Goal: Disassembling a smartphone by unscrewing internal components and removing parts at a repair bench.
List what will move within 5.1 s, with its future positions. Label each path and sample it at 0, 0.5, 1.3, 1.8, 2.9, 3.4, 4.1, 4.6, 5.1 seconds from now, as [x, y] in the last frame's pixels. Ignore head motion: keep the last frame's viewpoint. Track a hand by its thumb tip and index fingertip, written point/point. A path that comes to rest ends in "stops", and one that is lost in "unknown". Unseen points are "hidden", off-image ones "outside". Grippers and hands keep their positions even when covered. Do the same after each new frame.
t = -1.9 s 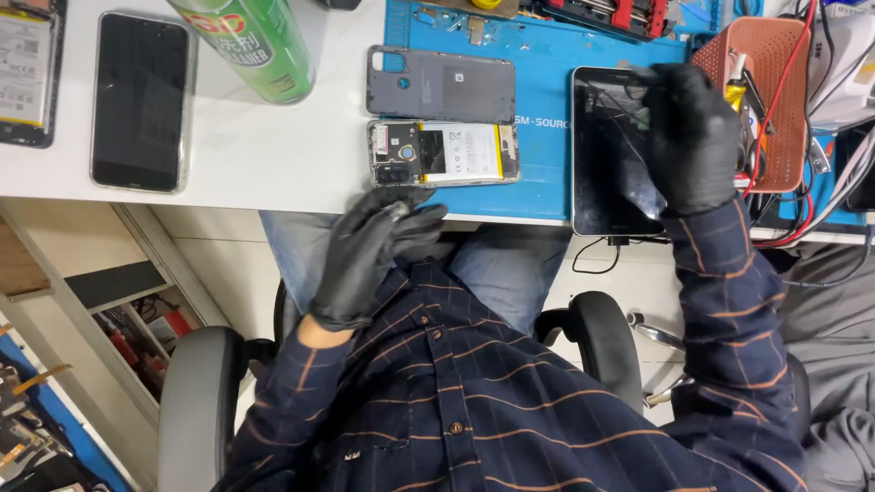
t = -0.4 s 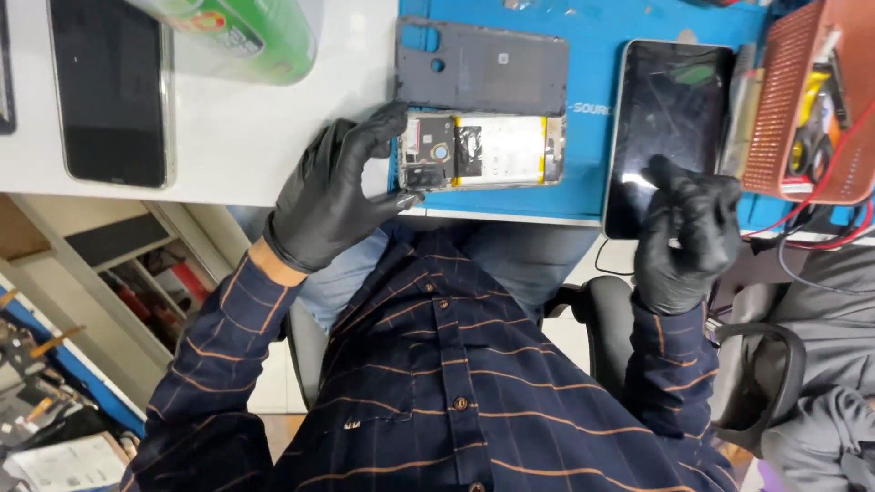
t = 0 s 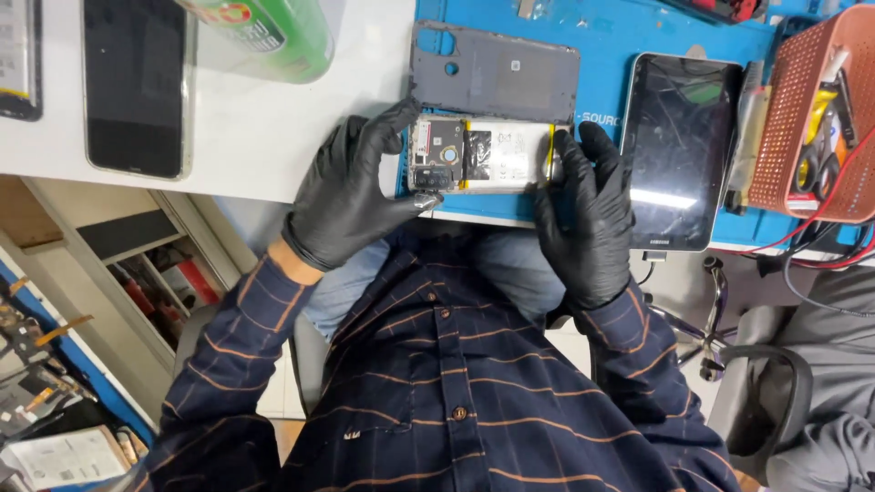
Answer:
opened smartphone with exposed battery: [488, 154] [492, 168] [491, 169] [501, 170] [489, 169] [489, 169] [484, 172] [480, 164] [475, 163]
red-handled precision screwdriver: hidden hidden hidden hidden hidden [786, 107] [550, 129] [476, 126] [456, 131]
left hand: [429, 201]/[415, 113] [433, 204]/[434, 125] [419, 206]/[422, 148] [427, 196]/[427, 121] [408, 183]/[404, 108] [396, 182]/[403, 112] [402, 187]/[411, 121] [407, 175]/[393, 117] [408, 179]/[400, 111]
right hand: [545, 185]/[567, 136] [545, 192]/[573, 146] [556, 160]/[568, 105] [746, 204]/[754, 180] [856, 77]/[851, 67] [843, 74]/[838, 52] [574, 99]/[582, 81] [486, 102]/[466, 82] [482, 104]/[450, 87]

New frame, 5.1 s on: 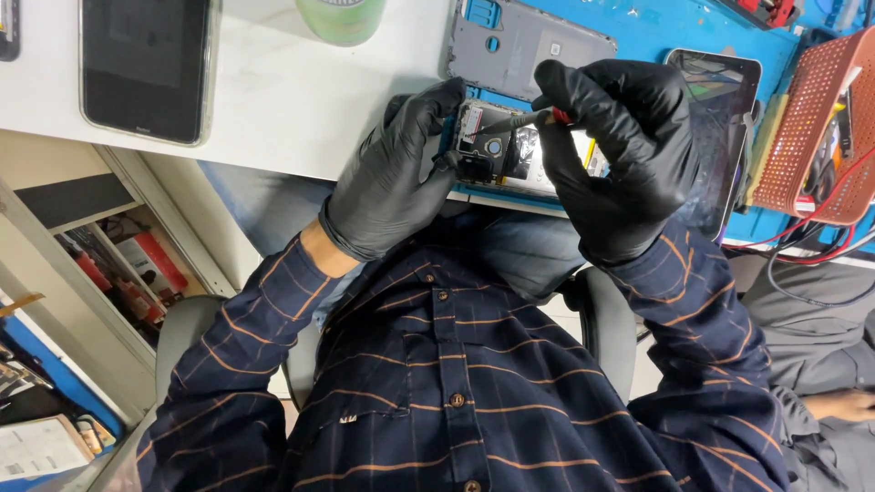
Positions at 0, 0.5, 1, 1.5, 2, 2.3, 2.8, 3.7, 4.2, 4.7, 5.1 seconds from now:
opened smartphone with exposed battery: [525, 150] [520, 159] [518, 181] [524, 186] [523, 182] [525, 177] [525, 171] [517, 185] [530, 183] [546, 177] [546, 177]
red-handled precision screwdriver: [539, 118] [511, 127] [476, 128] [482, 125] [482, 124] [487, 133] hidden hidden hidden [547, 180] [556, 170]
left hand: [450, 161]/[457, 88] [451, 158]/[488, 115] [441, 163]/[479, 105] [439, 160]/[473, 102] [438, 154]/[471, 101] [462, 149]/[475, 121] [427, 141]/[479, 111] [481, 121]/[491, 111] [473, 130]/[487, 123] [482, 47]/[542, 40] [486, 57]/[543, 45]
right hand: [563, 91]/[553, 71] [523, 107]/[545, 88] [482, 135]/[480, 76] [483, 128]/[485, 87] [486, 130]/[506, 103] [520, 124]/[523, 114] [532, 136]/[561, 134] [518, 162]/[533, 138] [536, 152]/[544, 144] [570, 177]/[576, 182] [542, 163]/[556, 143]

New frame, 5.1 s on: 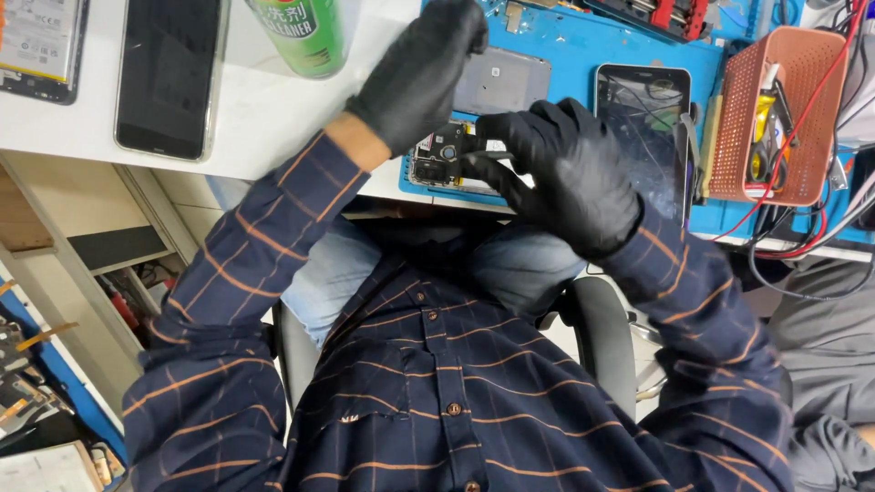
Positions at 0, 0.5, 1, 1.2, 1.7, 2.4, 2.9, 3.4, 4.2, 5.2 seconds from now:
red-handled precision screwdriver: [489, 154] hidden hidden hidden hidden [482, 136] [470, 126] [441, 110] hidden hidden
left hand: [433, 77]/[474, 61] [438, 159]/[455, 141] [434, 157]/[453, 131] [431, 155]/[453, 128] [433, 155]/[452, 131] [459, 150]/[459, 140] [409, 140]/[434, 106] [408, 137]/[426, 98] [409, 137]/[427, 98] [410, 112]/[441, 81]
right hand: [477, 150]/[486, 131] [468, 133]/[472, 127] [469, 131]/[476, 129] [476, 134]/[464, 115] [467, 130]/[470, 115] [495, 118]/[504, 122] [478, 103]/[493, 103] [457, 84]/[472, 91] [425, 91]/[439, 67] [425, 96]/[444, 84]

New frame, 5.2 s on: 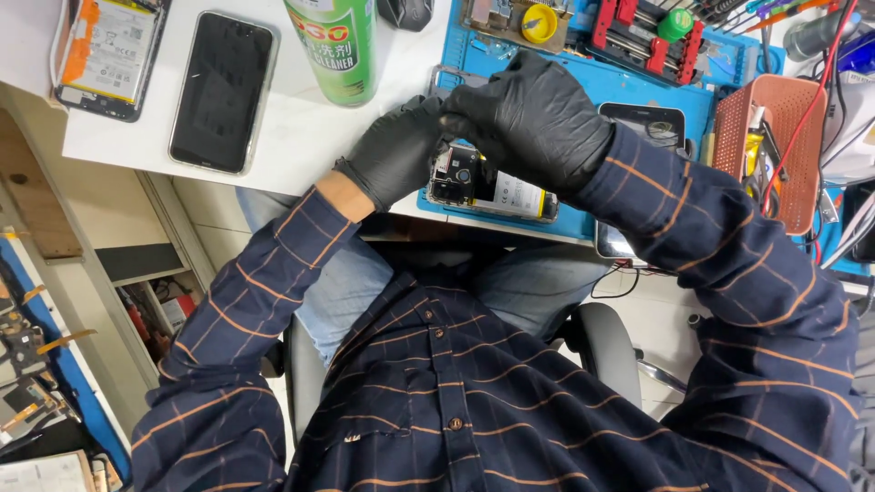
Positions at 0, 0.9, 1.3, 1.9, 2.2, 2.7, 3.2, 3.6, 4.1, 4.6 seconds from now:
opened smartphone with exposed battery: [492, 184] [494, 184] [494, 184] [494, 184] [494, 184] [494, 184] [494, 184] [473, 191] [465, 190] [464, 190]
red-handled precision screwdriver: hidden [506, 171] [499, 168] [518, 128] [512, 107] [491, 126] [471, 145] [454, 161] hidden hidden
left hand: [431, 139]/[460, 113] [440, 129]/[454, 125] [437, 125]/[470, 118] [451, 123]/[490, 105] [475, 110]/[508, 90] [473, 117]/[510, 89] [421, 140]/[454, 113] [427, 167]/[449, 137] stops
right hand: [448, 122]/[465, 112] [530, 153]/[512, 156] [520, 156]/[500, 152] [543, 111]/[529, 114] [535, 83]/[529, 79] [499, 153]/[487, 146] [485, 161]/[473, 150] [449, 165]/[457, 143] [445, 157]/[449, 142] [449, 163]/[438, 148]

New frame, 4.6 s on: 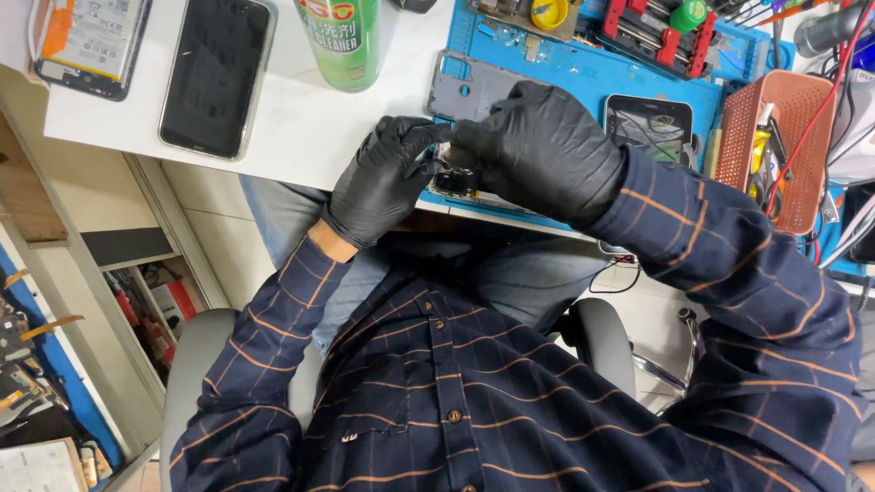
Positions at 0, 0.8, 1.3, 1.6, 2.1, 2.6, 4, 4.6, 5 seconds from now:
opened smartphone with exposed battery: [472, 183] [486, 183] [492, 181] [490, 182] [495, 184] [495, 184] [495, 184] [502, 179] [501, 175]
red-handled precision screwdriver: hidden [458, 145] [457, 135] [455, 139] [453, 133] hidden hidden [458, 134] [506, 134]
left hand: [433, 160]/[453, 126] [435, 166]/[451, 139] [435, 160]/[442, 124] [424, 154]/[430, 123] [429, 100]/[450, 97] [453, 115]/[477, 106] [438, 105]/[436, 111] [429, 146]/[451, 124] [420, 147]/[482, 117]
right hand: [455, 154]/[445, 139] [476, 136]/[483, 138] [469, 114]/[490, 114] [466, 118]/[484, 117] [461, 118]/[475, 107] [475, 116]/[453, 105] [438, 117]/[431, 112] [451, 116]/[452, 115] [490, 102]/[513, 114]

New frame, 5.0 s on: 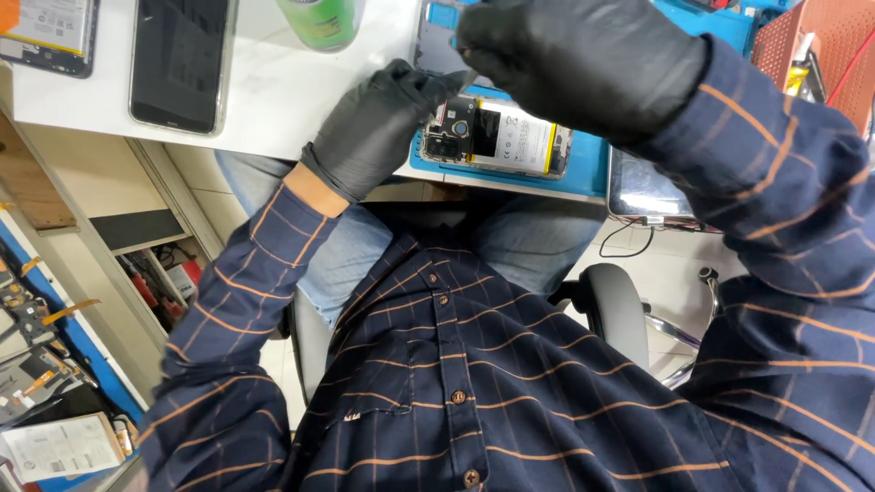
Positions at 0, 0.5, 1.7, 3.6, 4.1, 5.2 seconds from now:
opened smartphone with exposed battery: [495, 134] [502, 137] [502, 138] [486, 141] [486, 141] [442, 152]
red-handled precision screwdriver: [492, 86] [557, 83] [553, 96] [519, 105] [443, 129] hidden
left hand: [405, 108]/[469, 69] [433, 92]/[447, 86] [449, 101]/[453, 96] unknown
right hand: [471, 49]/[499, 61] [572, 53]/[571, 56] [576, 73]/[570, 69] [546, 81]/[536, 75] [480, 100]/[469, 96] [414, 108]/[408, 87]

